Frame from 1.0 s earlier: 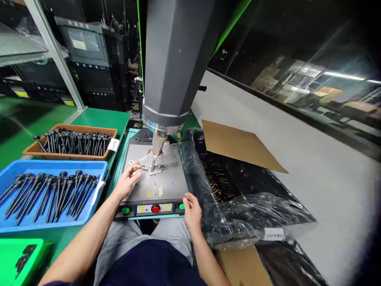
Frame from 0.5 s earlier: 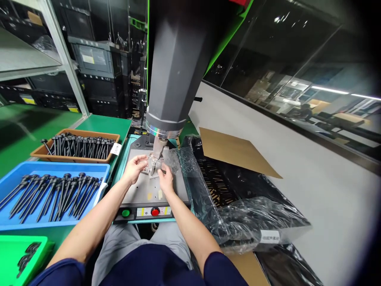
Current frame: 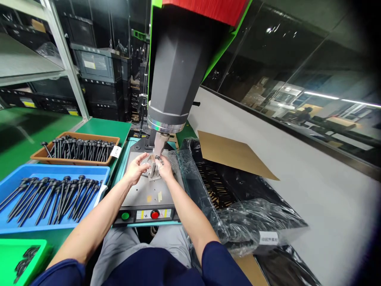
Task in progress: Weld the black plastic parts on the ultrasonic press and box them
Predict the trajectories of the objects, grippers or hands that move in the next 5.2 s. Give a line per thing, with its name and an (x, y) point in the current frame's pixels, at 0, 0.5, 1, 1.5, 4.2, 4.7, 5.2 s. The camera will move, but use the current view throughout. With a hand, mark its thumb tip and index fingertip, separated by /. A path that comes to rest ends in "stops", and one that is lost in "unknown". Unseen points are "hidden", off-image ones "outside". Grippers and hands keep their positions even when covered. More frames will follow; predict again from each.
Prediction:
black plastic rod with round head: (155, 165) (157, 164) (163, 185) (153, 189) hidden hidden hidden
black plastic rod with round head: hidden hidden hidden hidden hidden (242, 264) (244, 227)
left hand: (151, 165)/(148, 153) (151, 165)/(147, 153) (144, 175)/(135, 160) (154, 198)/(154, 196) unknown
right hand: (157, 160)/(157, 154) (157, 158)/(158, 156) (158, 191)/(163, 185) (148, 193)/(153, 186) unknown

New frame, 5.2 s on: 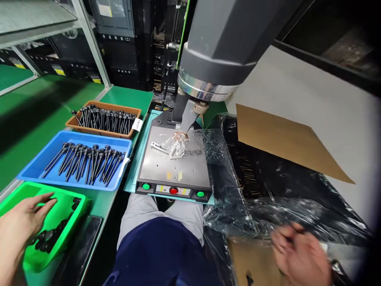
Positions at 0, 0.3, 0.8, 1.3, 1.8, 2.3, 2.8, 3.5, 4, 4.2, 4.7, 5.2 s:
black plastic rod with round head: (292, 237) (170, 190) (171, 186) (170, 188) (164, 198) (167, 189) (174, 183) (180, 167) (187, 146) (185, 143) (179, 145) (179, 144)
small black plastic cap: (52, 199) (135, 174) (160, 172) (166, 177) (162, 183) (164, 178) (170, 172) hidden hidden hidden hidden hidden
left hand: (65, 190)/(64, 192) (132, 179)/(130, 176) (160, 176)/(156, 172) (166, 180)/(164, 177) (162, 188)/(163, 184) (163, 183)/(162, 180) (168, 177)/(170, 172) (165, 146)/(163, 144) (174, 146)/(172, 136) (175, 145)/(173, 134) (175, 145)/(172, 135) (174, 149)/(170, 136)
right hand: (269, 220)/(268, 217) (177, 199)/(172, 194) (175, 195)/(169, 188) (173, 199)/(172, 193) (172, 203)/(174, 196) (172, 200)/(172, 197) (174, 192)/(171, 188) (179, 155)/(179, 150) (183, 143)/(186, 138) (183, 140)/(184, 136) (181, 134)/(180, 131) (185, 141)/(187, 134)

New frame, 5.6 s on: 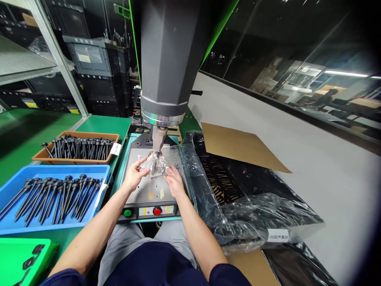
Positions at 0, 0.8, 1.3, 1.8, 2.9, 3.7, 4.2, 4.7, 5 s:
left hand: (151, 169)/(147, 158) (154, 166)/(149, 155) (152, 167)/(148, 155) (153, 168)/(150, 157) (126, 211)/(120, 196) (141, 188)/(140, 178) (153, 169)/(151, 163) (152, 163)/(149, 160) (153, 162)/(150, 155)
right hand: (168, 176)/(171, 165) (183, 165)/(179, 163) (183, 168)/(178, 167) (182, 169)/(179, 168) (185, 210)/(193, 199) (187, 206)/(192, 199) (161, 181)/(162, 176) (165, 162)/(165, 162) (156, 159)/(157, 152)

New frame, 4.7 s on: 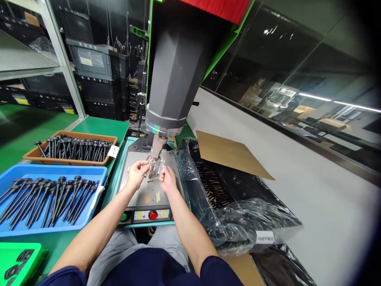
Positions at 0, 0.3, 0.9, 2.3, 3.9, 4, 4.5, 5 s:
black plastic rod with round head: (152, 168) (153, 166) (156, 175) (144, 194) hidden hidden hidden hidden
small black plastic cap: hidden hidden hidden hidden hidden hidden (74, 215) (149, 194)
left hand: (151, 165)/(148, 163) (153, 165)/(149, 158) (150, 168)/(148, 160) (148, 205)/(145, 206) unknown
right hand: (163, 166)/(163, 166) (155, 162)/(156, 156) (159, 168)/(159, 164) (142, 191)/(146, 180) unknown

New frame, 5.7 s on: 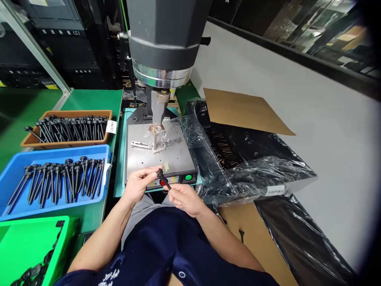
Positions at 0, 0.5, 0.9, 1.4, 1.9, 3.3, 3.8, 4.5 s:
black plastic rod with round head: (166, 181) (172, 181) (165, 164) (163, 141) (167, 134) (156, 138) stops
left hand: (157, 174)/(158, 171) (159, 167)/(159, 161) (150, 143)/(146, 136) (152, 139)/(147, 128) (154, 139)/(148, 126) (150, 148)/(145, 135) (151, 152)/(150, 142) (134, 185)/(126, 172)
right hand: (169, 190)/(163, 191) (167, 166)/(162, 166) (162, 150)/(162, 148) (161, 141)/(163, 136) (157, 130)/(158, 127) (167, 149)/(168, 144) (172, 154)/(173, 150) (190, 178)/(195, 167)

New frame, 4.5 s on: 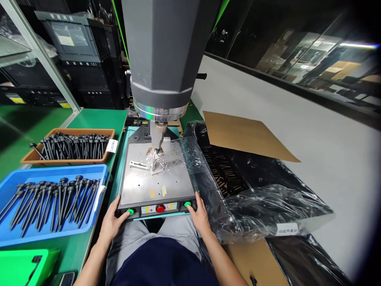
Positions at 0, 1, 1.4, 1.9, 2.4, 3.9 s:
black plastic rod with round head: (155, 159) (155, 159) (155, 159) (155, 160) (157, 158) (93, 194)
left hand: (128, 211)/(121, 194) (142, 175)/(142, 165) (148, 166)/(146, 154) (151, 166)/(146, 148) (150, 164)/(145, 146) (98, 201)/(98, 196)
right hand: (190, 205)/(195, 192) (190, 197)/(189, 190) (165, 178)/(164, 170) (157, 158)/(160, 146) (156, 153)/(158, 147) (154, 201)/(155, 189)

